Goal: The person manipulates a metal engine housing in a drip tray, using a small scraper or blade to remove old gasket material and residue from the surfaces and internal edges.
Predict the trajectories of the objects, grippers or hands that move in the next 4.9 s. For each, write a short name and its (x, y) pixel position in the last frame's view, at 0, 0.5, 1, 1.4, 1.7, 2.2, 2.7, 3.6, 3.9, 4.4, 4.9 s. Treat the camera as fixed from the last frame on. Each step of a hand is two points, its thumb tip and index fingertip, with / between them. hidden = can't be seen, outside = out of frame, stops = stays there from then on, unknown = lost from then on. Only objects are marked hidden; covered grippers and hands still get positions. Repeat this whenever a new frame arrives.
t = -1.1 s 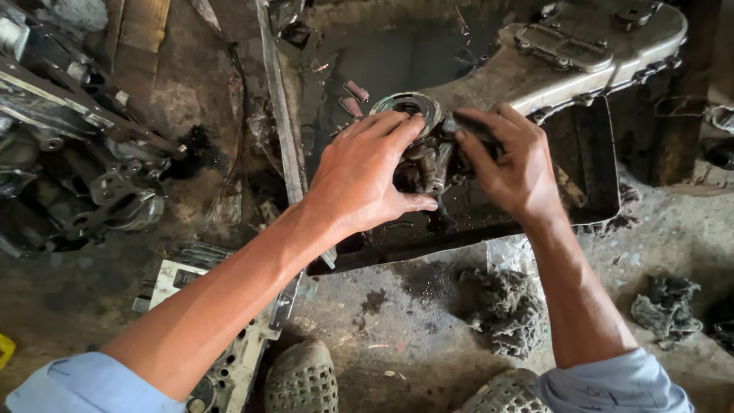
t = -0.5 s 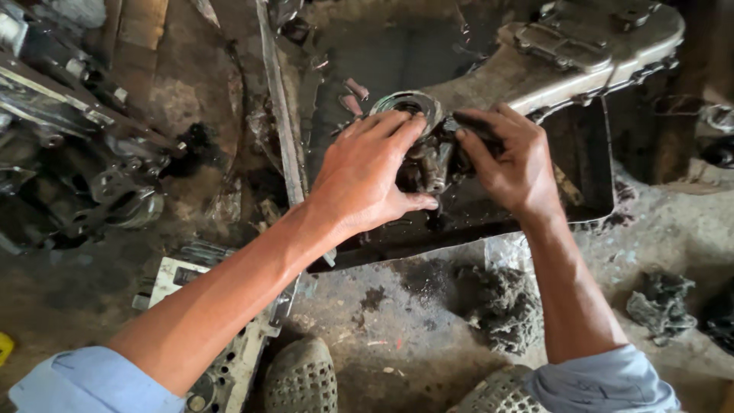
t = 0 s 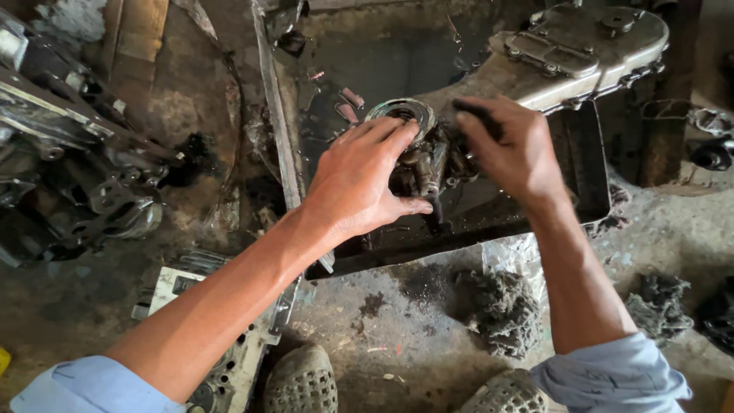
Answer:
long metal engine housing: (510, 84) (510, 81) (510, 79) (512, 83) (510, 81) (505, 88) (507, 91) (512, 96) (510, 98) (513, 102) (523, 99)
small dark scraper: (479, 118) (478, 129) (476, 123) (480, 117) (483, 117) (492, 126) (493, 153) (497, 163) (507, 156) (534, 161) (508, 144)
right hand: (461, 119)/(458, 100) (463, 131)/(464, 108) (460, 129)/(460, 99) (472, 119)/(471, 95) (473, 115)/(473, 98) (484, 126)/(480, 104) (483, 141)/(488, 139) (481, 156)/(487, 157) (490, 151)/(493, 148) (524, 138)/(527, 139) (519, 137)/(524, 130)

